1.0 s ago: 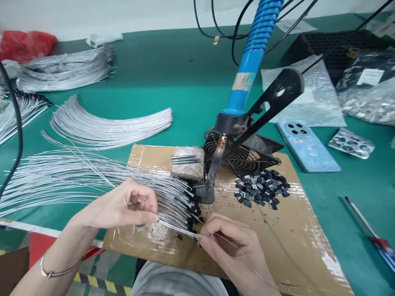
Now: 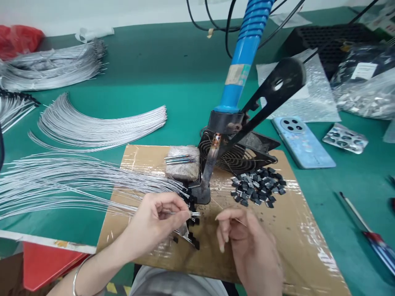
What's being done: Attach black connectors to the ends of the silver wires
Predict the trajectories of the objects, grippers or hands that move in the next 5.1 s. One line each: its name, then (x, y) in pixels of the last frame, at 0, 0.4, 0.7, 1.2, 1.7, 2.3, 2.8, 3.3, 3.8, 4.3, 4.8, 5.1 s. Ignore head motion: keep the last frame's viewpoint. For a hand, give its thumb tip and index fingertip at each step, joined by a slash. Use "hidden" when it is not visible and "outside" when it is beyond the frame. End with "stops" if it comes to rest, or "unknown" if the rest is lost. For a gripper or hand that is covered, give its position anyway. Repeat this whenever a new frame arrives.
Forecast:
thin solder wire: (243, 225) (236, 236) (232, 235) (231, 232) (233, 230) (233, 231) (231, 227) (230, 228) (231, 229) (233, 227) (232, 232) (230, 232)
left hand: (195, 214)/(188, 221) (194, 212)/(186, 221) (193, 212)/(188, 221) (195, 214)/(187, 222) (194, 216)/(187, 228) (192, 215)/(186, 224) (191, 211)/(187, 223) (192, 208)/(188, 219) (190, 208)/(187, 221) (189, 211)/(188, 225) (188, 208)/(189, 220) (188, 205)/(188, 216)
right hand: (249, 211)/(220, 221) (209, 214)/(199, 216) (204, 214)/(194, 211) (201, 215)/(195, 216) (203, 218)/(201, 227) (204, 217)/(197, 223) (203, 213)/(198, 220) (205, 210)/(195, 209) (201, 212)/(195, 215) (201, 215)/(198, 223) (203, 211)/(196, 215) (212, 212)/(199, 211)

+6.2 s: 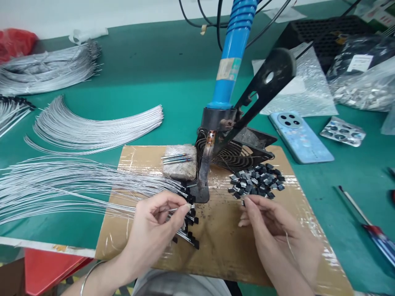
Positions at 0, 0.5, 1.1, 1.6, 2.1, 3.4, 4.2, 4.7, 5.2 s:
thin solder wire: (286, 233) (252, 224) (240, 227) (246, 229) (247, 228) (242, 230) (236, 235) (238, 230) (242, 227)
small black connector: (243, 201) (216, 212) (203, 214) (207, 211) (206, 209) (202, 209) (202, 199) (200, 195) (201, 191)
left hand: (188, 207)/(188, 214) (187, 205)/(187, 209) (188, 206)/(186, 213) (190, 203)/(186, 211) (194, 206)/(192, 215) (198, 206)/(196, 217) (194, 199)/(192, 207) (195, 195)/(193, 203) (194, 190)/(194, 198)
right hand: (245, 201)/(245, 198) (217, 202)/(215, 206) (204, 208)/(203, 212) (208, 203)/(206, 209) (207, 202)/(205, 207) (202, 203)/(202, 207) (223, 211)/(226, 233) (220, 205)/(225, 226) (218, 201)/(225, 221)

